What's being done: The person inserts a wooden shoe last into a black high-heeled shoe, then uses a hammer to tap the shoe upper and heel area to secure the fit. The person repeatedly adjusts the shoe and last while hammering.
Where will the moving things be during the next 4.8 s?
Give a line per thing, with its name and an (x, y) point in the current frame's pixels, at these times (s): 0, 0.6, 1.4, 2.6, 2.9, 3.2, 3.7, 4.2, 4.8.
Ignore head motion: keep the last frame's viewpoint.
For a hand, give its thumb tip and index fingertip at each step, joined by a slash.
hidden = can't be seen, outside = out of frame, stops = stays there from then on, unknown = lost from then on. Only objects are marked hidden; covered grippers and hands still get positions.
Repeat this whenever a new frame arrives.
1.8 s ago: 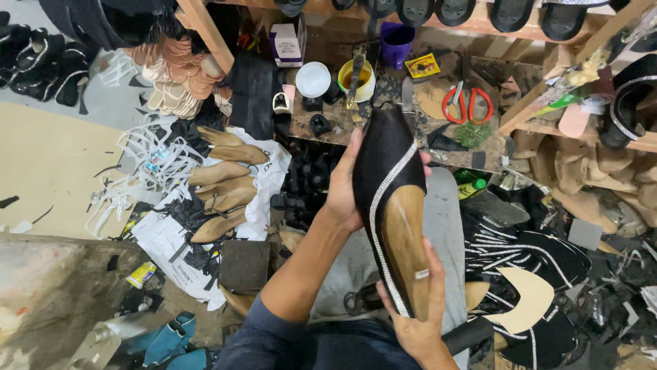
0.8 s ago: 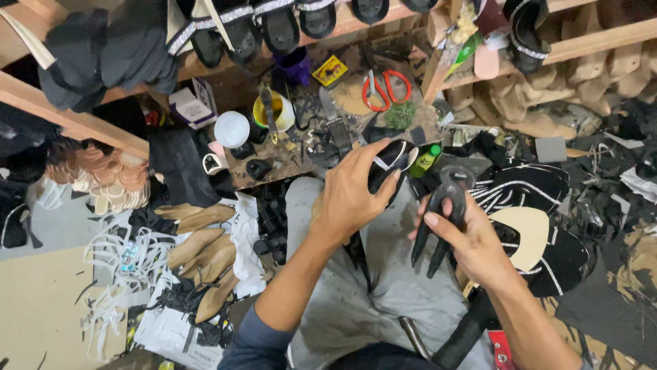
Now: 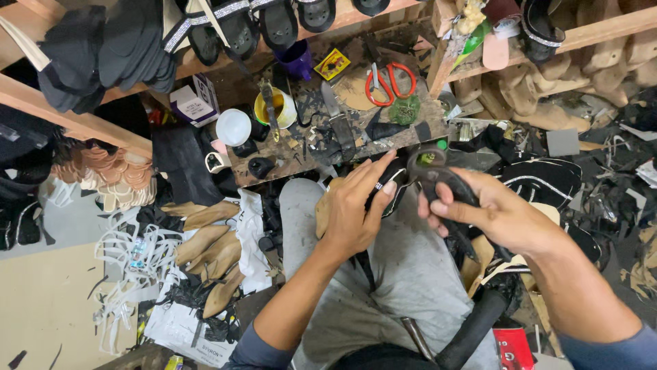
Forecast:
black rhinestone-trimmed shoe on a wooden last: (376, 195) (379, 200) (372, 214) (383, 208) (379, 215) (384, 213) (385, 217) (370, 224) (374, 250)
black metal lasting pincers: (443, 195) (430, 204) (406, 195) (416, 182) (410, 193) (425, 192) (438, 200) (410, 335) (370, 338)
cobbler's hammer with black handle: (464, 341) (464, 341) (464, 341) (464, 341) (464, 341) (464, 341) (464, 341) (481, 314) (502, 282)
left hand: (390, 187)/(390, 155) (402, 197)/(397, 153) (377, 182)/(381, 158) (387, 179)/(388, 161) (388, 179)/(396, 165) (390, 182)/(392, 167) (391, 185)/(395, 173) (363, 172)/(375, 162) (357, 197)/(383, 187)
right hand: (428, 205)/(428, 204) (414, 209)/(418, 222) (424, 212)/(423, 198) (432, 206)/(436, 193) (422, 217)/(430, 205) (428, 210)/(431, 203) (421, 208)/(434, 214) (413, 340)/(416, 313) (495, 292)/(491, 256)

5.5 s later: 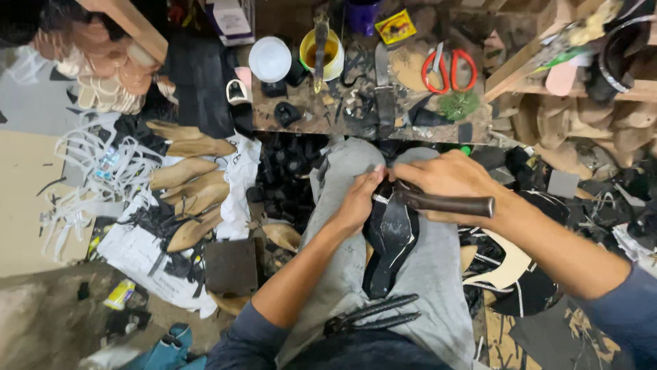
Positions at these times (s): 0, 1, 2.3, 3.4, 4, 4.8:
black rhinestone-trimmed shoe on a wooden last: (389, 236) (414, 251) (378, 147) (421, 189) (390, 174) (395, 168)
black metal lasting pincers: (368, 317) (368, 317) (354, 299) (461, 218) (409, 163) (411, 167)
cobbler's hammer with black handle: (443, 200) (460, 334) stops
left hand: (377, 168)/(394, 176) (390, 196)/(414, 146) (365, 119)/(361, 111) (412, 177)/(420, 146) (371, 145)/(388, 114) (373, 151)/(391, 123)
right hand: (412, 201)/(403, 182) (451, 320)/(393, 252) (352, 314)/(351, 281) (448, 232)/(423, 219) (408, 191)/(420, 171) (424, 196)/(432, 180)

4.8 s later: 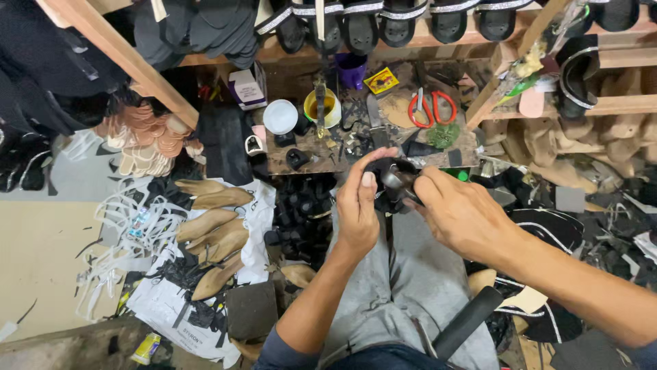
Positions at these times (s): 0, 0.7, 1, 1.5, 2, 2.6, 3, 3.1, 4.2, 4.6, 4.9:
black rhinestone-trimmed shoe on a wooden last: (390, 187) (394, 191) (392, 184) (404, 191) (403, 194) (409, 197) (394, 194) (401, 195) (399, 204) (397, 206) (404, 212)
black metal lasting pincers: (406, 187) (417, 187) (435, 160) (443, 151) (448, 194) (427, 192) (412, 202) (410, 197) (419, 185) (459, 189) (422, 227)
left hand: (369, 174)/(381, 151) (378, 180)/(389, 156) (373, 168)/(385, 148) (393, 173)/(400, 155) (384, 177)/(392, 155) (391, 191)/(401, 163) (383, 182)/(394, 149) (381, 188)/(389, 145) (385, 202)/(371, 150) (376, 201)/(361, 144) (388, 211)/(376, 156)
right hand: (420, 210)/(424, 194) (457, 218)/(446, 201) (408, 179)/(421, 162) (415, 174)/(433, 159) (438, 217)/(442, 212) (469, 223)/(458, 205) (423, 219)/(427, 200) (439, 219)/(436, 203) (396, 200)/(411, 183) (438, 219)/(449, 205) (423, 256)/(412, 243)

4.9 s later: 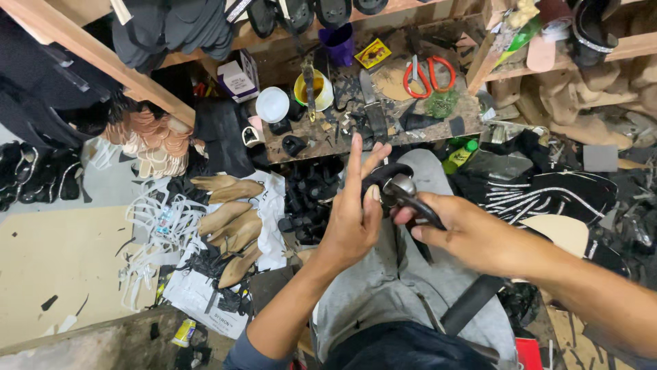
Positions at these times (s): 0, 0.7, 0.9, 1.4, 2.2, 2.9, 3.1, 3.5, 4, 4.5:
black rhinestone-trimmed shoe on a wooden last: (388, 190) (376, 187) (377, 188) (371, 187) (365, 194) (374, 197) (370, 197) (368, 200) (365, 197) (394, 229)
black metal lasting pincers: (416, 203) (395, 193) (397, 199) (409, 178) (412, 189) (392, 213) (389, 221) (388, 224) (372, 249) (390, 314)
cobbler's hammer with black handle: (465, 310) (465, 310) (465, 310) (465, 310) (465, 310) (465, 310) (465, 310) (465, 310) (465, 310) (458, 322)
left hand: (373, 190)/(353, 135) (361, 184)/(346, 125) (363, 185)/(348, 128) (357, 182)/(338, 128) (356, 195)/(326, 140) (357, 205)/(344, 153) (356, 203)/(345, 154) (354, 208)/(346, 163) (358, 212)/(357, 189) (400, 170)/(402, 177)
right hand: (415, 233)/(404, 221) (432, 208)/(422, 191) (410, 216)/(407, 198) (386, 198)/(397, 183) (404, 217)/(402, 204) (407, 233)/(407, 218) (389, 239)/(400, 223) (382, 240)/(389, 228) (377, 276)/(386, 264) (487, 311)/(461, 287)

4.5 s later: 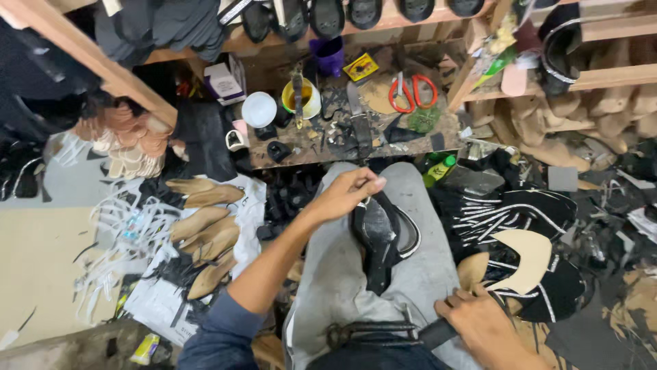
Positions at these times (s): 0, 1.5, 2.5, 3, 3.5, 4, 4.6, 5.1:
black rhinestone-trimmed shoe on a wooden last: (377, 238) (385, 239) (387, 237) (388, 237) (384, 239) (373, 230) (400, 229) (376, 231)
cobbler's hammer with black handle: (436, 332) (401, 190) (447, 233) (435, 207) (398, 216) (452, 341) (465, 322) (465, 322)
left hand: (384, 180)/(386, 187) (362, 167)/(388, 179) (363, 168)/(395, 193) (363, 168)/(395, 191) (361, 165)/(394, 185) (386, 215)/(379, 189) (321, 151)/(379, 121) (301, 148)/(372, 141)
right hand: (463, 321)/(439, 298) (404, 216)/(413, 203) (423, 241)/(431, 230) (414, 220)/(421, 213) (396, 231)/(416, 227) (473, 327)/(473, 317) (406, 279)/(425, 234) (380, 289)/(407, 251)

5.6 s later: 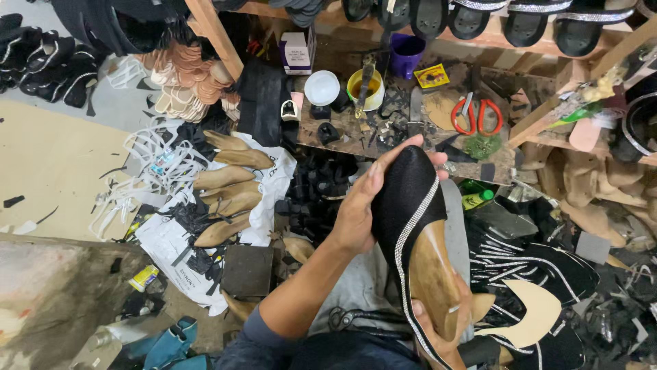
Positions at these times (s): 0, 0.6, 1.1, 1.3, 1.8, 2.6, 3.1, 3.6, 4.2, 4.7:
black rhinestone-trimmed shoe on a wooden last: (419, 245) (384, 194) (368, 188) (364, 187) (356, 191) (361, 196) (358, 198) (382, 226) (400, 253) (388, 243)
left hand: (369, 163)/(415, 140) (357, 166)/(391, 171) (349, 158)/(357, 157) (355, 160)/(353, 154) (356, 165)/(349, 160) (358, 168)/(356, 168) (354, 168)/(356, 168) (368, 183)/(390, 196) (366, 239)/(397, 243) (373, 263)/(369, 237)
right hand: (417, 300)/(451, 268) (406, 299)/(421, 275) (428, 286)/(426, 271) (415, 288)/(411, 283) (397, 272)/(400, 291) (398, 287)/(402, 305) (399, 281)/(401, 298) (421, 295)/(430, 290) (403, 282)/(413, 278) (384, 268)/(390, 263)

